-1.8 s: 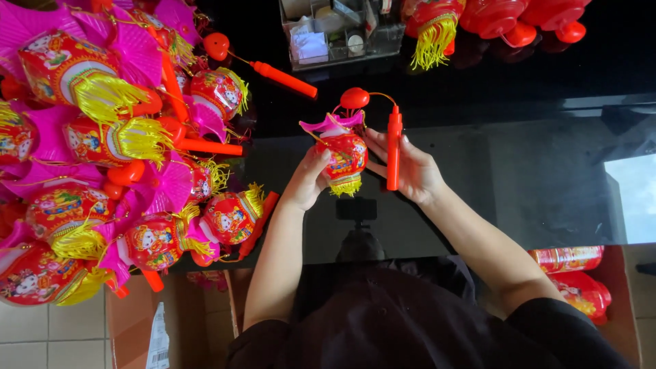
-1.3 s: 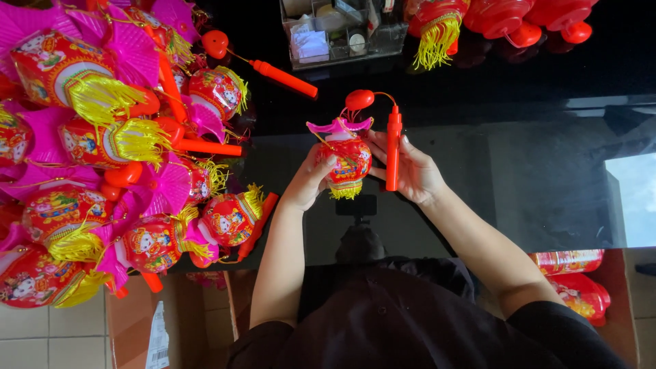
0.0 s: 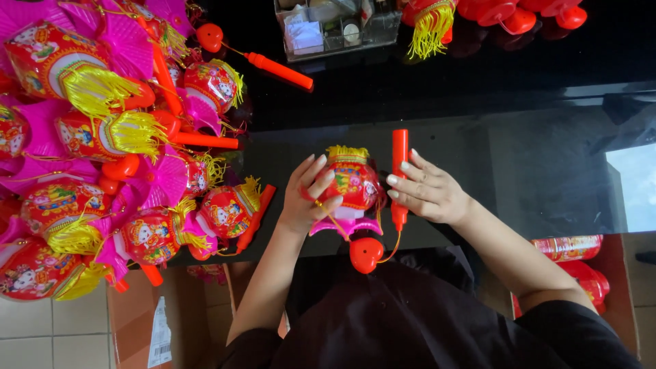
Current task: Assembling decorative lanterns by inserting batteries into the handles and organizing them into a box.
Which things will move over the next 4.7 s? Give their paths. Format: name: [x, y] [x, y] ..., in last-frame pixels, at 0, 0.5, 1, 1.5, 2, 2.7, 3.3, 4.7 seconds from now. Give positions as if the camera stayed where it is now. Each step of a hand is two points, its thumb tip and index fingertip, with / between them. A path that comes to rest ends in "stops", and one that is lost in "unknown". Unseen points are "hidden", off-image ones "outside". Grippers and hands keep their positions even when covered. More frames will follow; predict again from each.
red lantern with pink top and yellow tassel: [350, 190] [353, 189] [345, 165] [300, 118] stops
red plastic lantern handle: [400, 178] [392, 179] [404, 151] [394, 138] [398, 137] [379, 136] [388, 135] [387, 138]
left hand: [341, 205]/[347, 200] [344, 205]/[348, 195] [351, 178]/[335, 168] [353, 167]/[330, 145] [392, 144]/[370, 115] [366, 116]/[379, 107] [361, 118]/[376, 110] [362, 121]/[374, 114]
right hand: [396, 201]/[387, 195] [399, 208]/[382, 188] [404, 134]/[390, 136] [395, 120]/[378, 124] [400, 125]/[385, 129] [381, 149]/[377, 131] [399, 145]/[413, 157] [402, 151]/[411, 151]

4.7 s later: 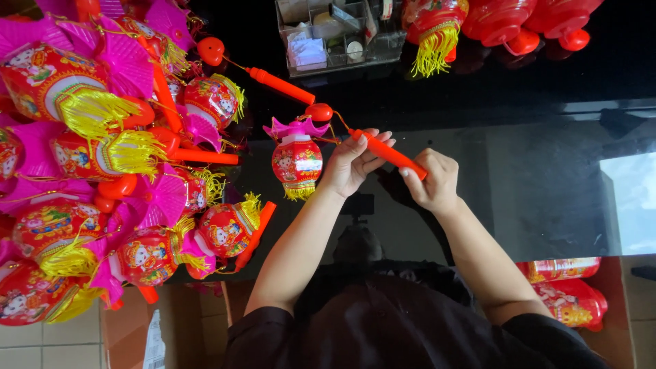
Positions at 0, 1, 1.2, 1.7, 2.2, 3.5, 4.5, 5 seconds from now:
red plastic lantern handle: [391, 155] [390, 150] [389, 148] [389, 147] [388, 147] [389, 152] [376, 146] [411, 159]
blue and white AA battery: hidden hidden hidden hidden hidden hidden [351, 174] [373, 165]
left hand: [365, 137]/[377, 130] [361, 135]/[373, 125] [360, 133]/[373, 123] [361, 132]/[373, 122] [356, 130]/[371, 121] [356, 131]/[370, 120] [352, 126]/[370, 127] [359, 129]/[379, 129]
right hand: [406, 169]/[415, 169] [400, 169]/[412, 152] [401, 162]/[411, 153] [404, 162]/[408, 150] [396, 164]/[406, 145] [394, 168]/[409, 158] [382, 139]/[389, 131] [400, 146]/[403, 143]

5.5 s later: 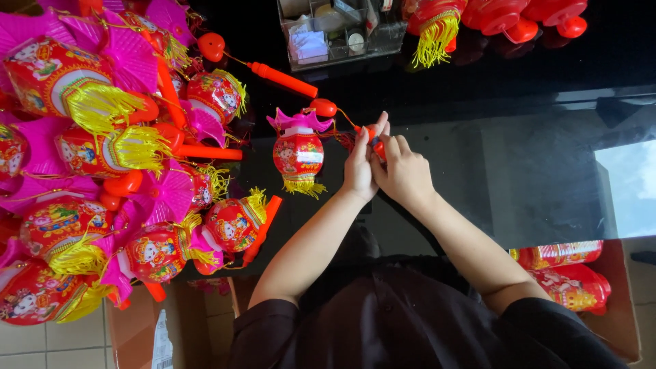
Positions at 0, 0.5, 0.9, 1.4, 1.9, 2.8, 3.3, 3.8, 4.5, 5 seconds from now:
red plastic lantern handle: [380, 150] [388, 111] [408, 104] [392, 143] [394, 139] [386, 145] [385, 141] [388, 140] stops
blue and white AA battery: [373, 148] [382, 104] stops
blue and white AA battery: [383, 140] [389, 125] [393, 113] stops
left hand: [363, 126]/[380, 126] [349, 117]/[364, 116] [368, 119]/[368, 112] [357, 117]/[364, 110] [362, 120]/[365, 111] [361, 124]/[358, 115] [368, 127]/[363, 112] [372, 131]/[367, 115] [375, 131]/[372, 112] [377, 131]/[374, 113]
right hand: [375, 157]/[383, 139] [381, 121]/[394, 108] [398, 107]/[402, 87] [399, 161]/[401, 150] [404, 151]/[406, 136] [395, 157]/[403, 145] [402, 155]/[406, 149] [411, 147]/[417, 144] [393, 156]/[404, 137] [391, 160]/[401, 143]

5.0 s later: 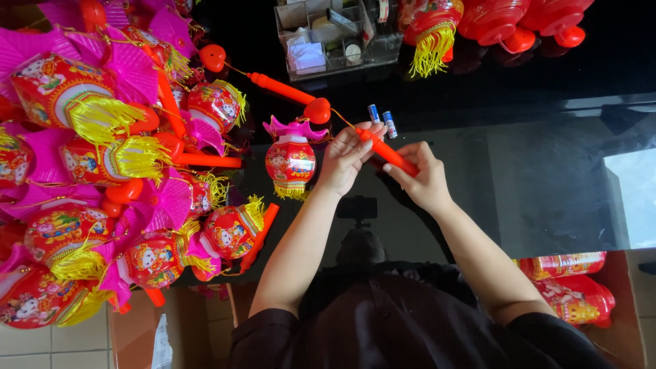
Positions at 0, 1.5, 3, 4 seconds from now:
left hand: [373, 142]/[371, 124] [370, 141]/[367, 124] [382, 149]/[376, 130] [386, 151]/[378, 137]

